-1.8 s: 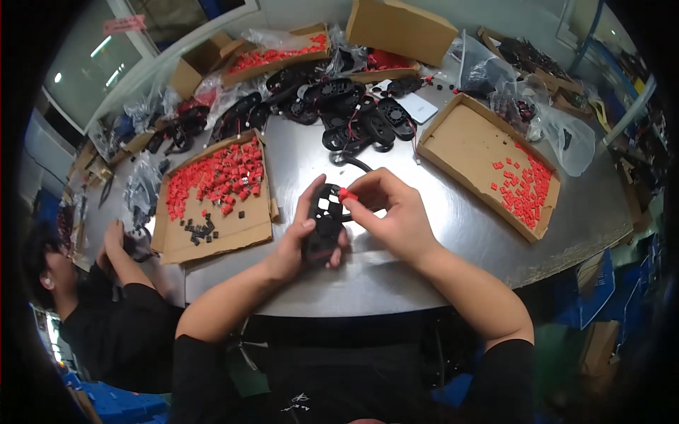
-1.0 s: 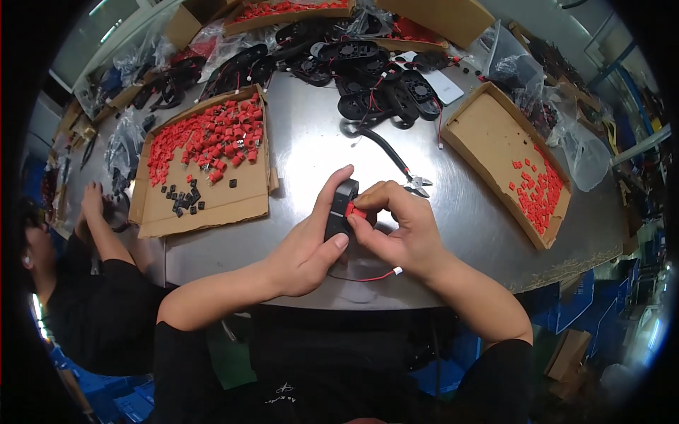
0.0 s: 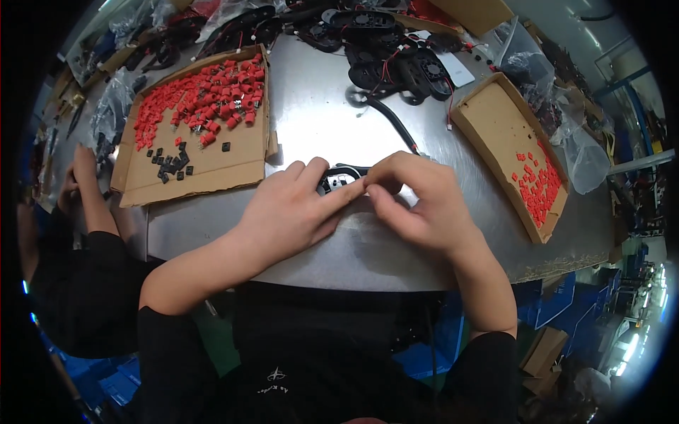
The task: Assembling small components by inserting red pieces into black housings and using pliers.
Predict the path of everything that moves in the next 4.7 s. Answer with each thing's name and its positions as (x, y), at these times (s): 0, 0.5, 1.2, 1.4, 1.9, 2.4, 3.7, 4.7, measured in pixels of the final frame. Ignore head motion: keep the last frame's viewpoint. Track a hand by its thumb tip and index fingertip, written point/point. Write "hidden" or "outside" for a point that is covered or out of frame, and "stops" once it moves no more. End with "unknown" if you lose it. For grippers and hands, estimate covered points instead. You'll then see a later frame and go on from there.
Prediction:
black oval fan housing: (337, 182) (334, 204) (365, 214) (366, 212) (376, 211) (372, 206) (357, 216) (358, 216)
red connector with metal end: (346, 201) (339, 208) hidden hidden hidden hidden (357, 221) hidden
left hand: (333, 214)/(363, 181) (336, 222)/(343, 173) (356, 236)/(363, 196) (362, 232)/(372, 195) (374, 225)/(383, 183) (362, 227)/(370, 187) (353, 236)/(359, 195) (342, 248)/(352, 207)
right hand: (377, 188)/(378, 178) (363, 225)/(359, 208) (333, 142)/(328, 126) (214, 130)/(204, 125) (164, 140)/(164, 133) (262, 116)/(262, 107) (405, 208)/(405, 199) (379, 252)/(370, 227)

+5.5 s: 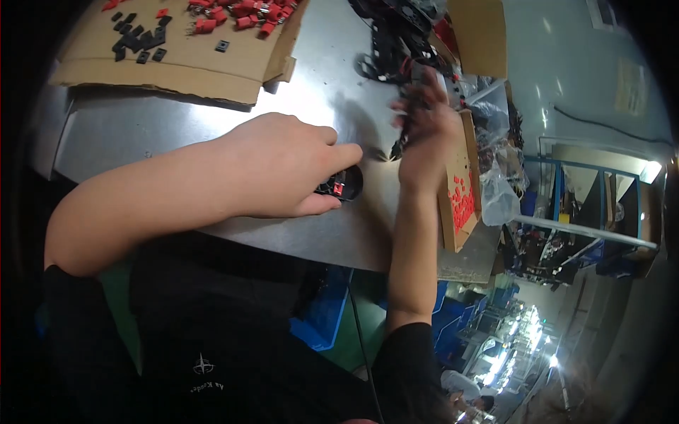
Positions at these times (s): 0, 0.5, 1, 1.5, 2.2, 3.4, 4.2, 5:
black oval fan housing: (342, 183) (351, 190) (352, 191) (353, 192) (352, 193) (350, 197) (325, 198) (357, 192)
black-handled cutting pliers: (401, 140) (425, 197) (413, 197) (413, 204) (409, 211) (465, 209) (442, 199) (432, 212)
right hand: (433, 112)/(432, 77) (513, 282)/(479, 153) (494, 302)/(468, 136) (486, 314)/(473, 145) (475, 324)/(482, 155) (519, 221)/(440, 216) (529, 209)/(408, 211) (518, 272)/(454, 179)

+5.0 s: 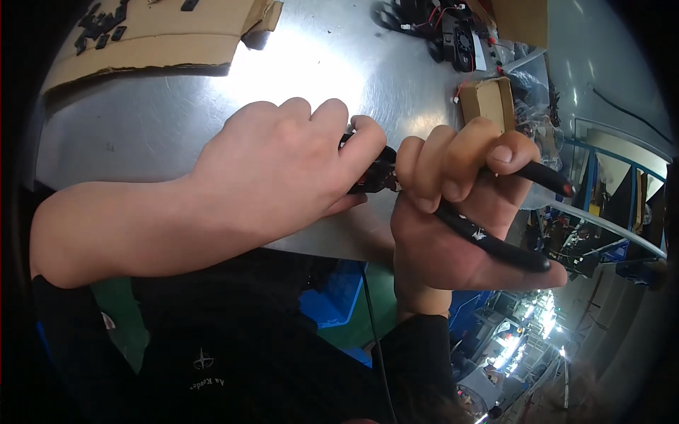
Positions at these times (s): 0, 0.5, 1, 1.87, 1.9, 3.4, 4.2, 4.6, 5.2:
black oval fan housing: (368, 170) (360, 164) (359, 169) (360, 164) (359, 163) (337, 161) (364, 173) (371, 162) (369, 154)
black-handled cutting pliers: (467, 207) (469, 229) (474, 221) (476, 224) (475, 223) (489, 225) (482, 220) (475, 201) (475, 160)
left hand: (329, 191)/(351, 134) (346, 192)/(334, 138) (346, 197)/(338, 138) (343, 190)/(334, 130) (342, 190)/(334, 130) (336, 178)/(335, 147) (337, 191)/(346, 142) (352, 189)/(342, 141) (353, 179)/(338, 131)
right hand: (568, 306)/(505, 166) (535, 346)/(490, 214) (556, 319)/(504, 190) (545, 321)/(496, 186) (544, 320)/(496, 183) (568, 187)/(379, 218) (559, 314)/(473, 169) (563, 286)/(482, 158) (576, 209)/(487, 87)

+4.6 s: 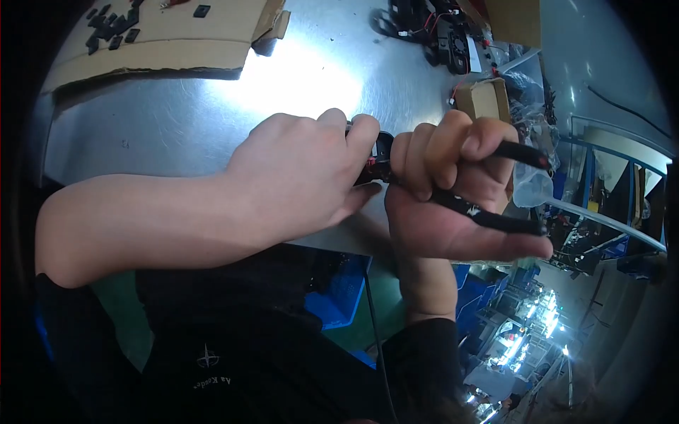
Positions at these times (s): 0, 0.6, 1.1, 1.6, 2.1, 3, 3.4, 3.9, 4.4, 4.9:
black oval fan housing: (373, 159) (371, 152) (371, 156) (377, 158) (373, 166) (353, 190) (337, 189) (338, 168) (339, 146) (341, 144)
small flat red clip: (372, 162) (370, 162) (369, 162) (371, 162) (369, 173) hidden hidden hidden (351, 157) (353, 153)
black-handled cutting pliers: (469, 189) (467, 151) (464, 204) (459, 214) (473, 233) (462, 222) (468, 237) (424, 230) (482, 215) (472, 198)
left hand: (356, 184)/(346, 140) (357, 176)/(342, 131) (357, 181)/(350, 129) (357, 181)/(340, 137) (352, 192)/(346, 137) (337, 208)/(345, 159) (336, 201)/(341, 161) (329, 219)/(319, 181) (342, 176)/(348, 124) (344, 172)/(340, 127)
right hand: (557, 266)/(473, 149) (566, 196)/(477, 87) (544, 292)/(498, 136) (511, 311)/(483, 172) (527, 328)/(554, 206) (552, 294)/(451, 179) (535, 257)/(394, 227) (543, 251)/(350, 234) (541, 304)/(464, 94) (529, 272)/(450, 102)

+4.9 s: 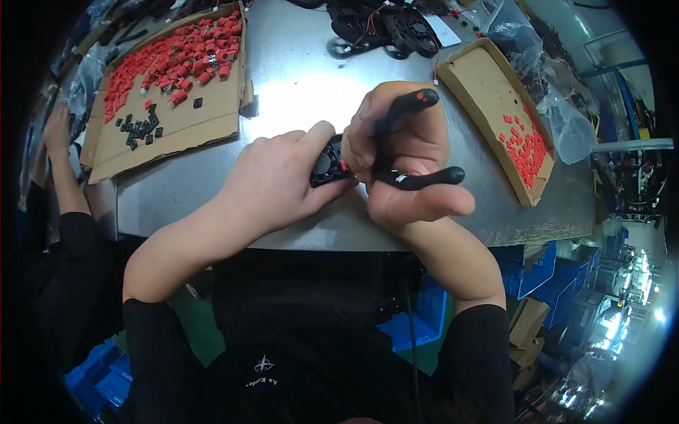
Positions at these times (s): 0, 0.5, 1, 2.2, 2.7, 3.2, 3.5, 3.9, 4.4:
black oval fan housing: (330, 162) (268, 90) hidden hidden hidden hidden hidden hidden hidden
black-handled cutting pliers: (398, 159) (436, 104) (384, 58) (369, 107) stops
black oval fan housing: hidden hidden hidden (243, 224) (184, 287) (181, 234) (200, 221) (260, 211) (279, 185)
red connector with metal end: hidden hidden hidden hidden hidden hidden (298, 118) (322, 119) (301, 160)
left hand: (342, 184)/(324, 149) (275, 109)/(242, 76) (318, 21)/outside (196, 227)/(233, 221) (158, 281)/(188, 260) (198, 247)/(157, 214) (161, 240)/(159, 207) (244, 223)/(266, 184) (254, 154)/(286, 122)
right hand: (471, 210)/(360, 89) (530, 105)/(441, 50) (400, 58)/(364, 44) (270, 200)/(274, 197) (215, 95)/(217, 76) (208, 76)/(221, 60) (293, 117)/(303, 100) (328, 125)/(325, 111) (303, 177)/(312, 164)

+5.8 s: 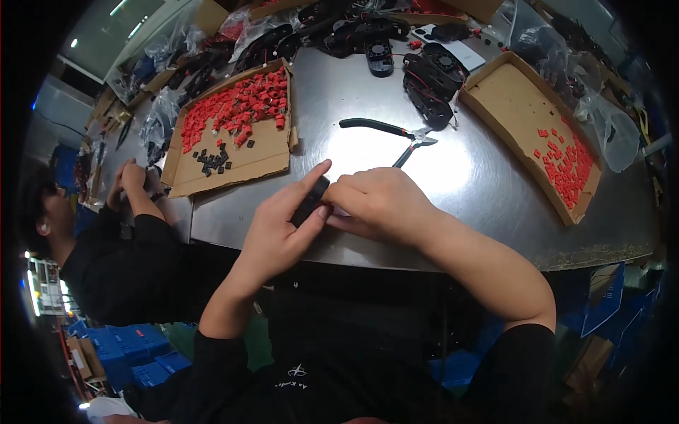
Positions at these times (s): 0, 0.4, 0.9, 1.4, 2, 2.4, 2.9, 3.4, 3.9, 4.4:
black oval fan housing: (311, 201) (318, 207) (314, 195) (313, 207) (323, 224) (340, 228) (362, 214) (406, 210) (432, 189) hidden
red connector with metal end: hidden (327, 210) (323, 209) (319, 209) (334, 223) (346, 227) (361, 217) hidden hidden hidden
left hand: (323, 212)/(328, 162) (337, 217)/(327, 159) (327, 211)/(334, 167) (323, 219)/(327, 166) (334, 240)/(339, 190) (342, 243)/(347, 195) (355, 234)/(366, 190) (398, 229)/(400, 186) (420, 228)/(437, 188) (405, 226)/(414, 190)
right hand: (337, 220)/(338, 203) (335, 221)/(338, 208) (354, 204)/(355, 186) (350, 216)/(337, 204) (348, 220)/(341, 209) (358, 226)/(355, 214) (379, 195)/(381, 190) (389, 121)/(390, 118) (213, 138)/(214, 133) (224, 135)/(222, 127)

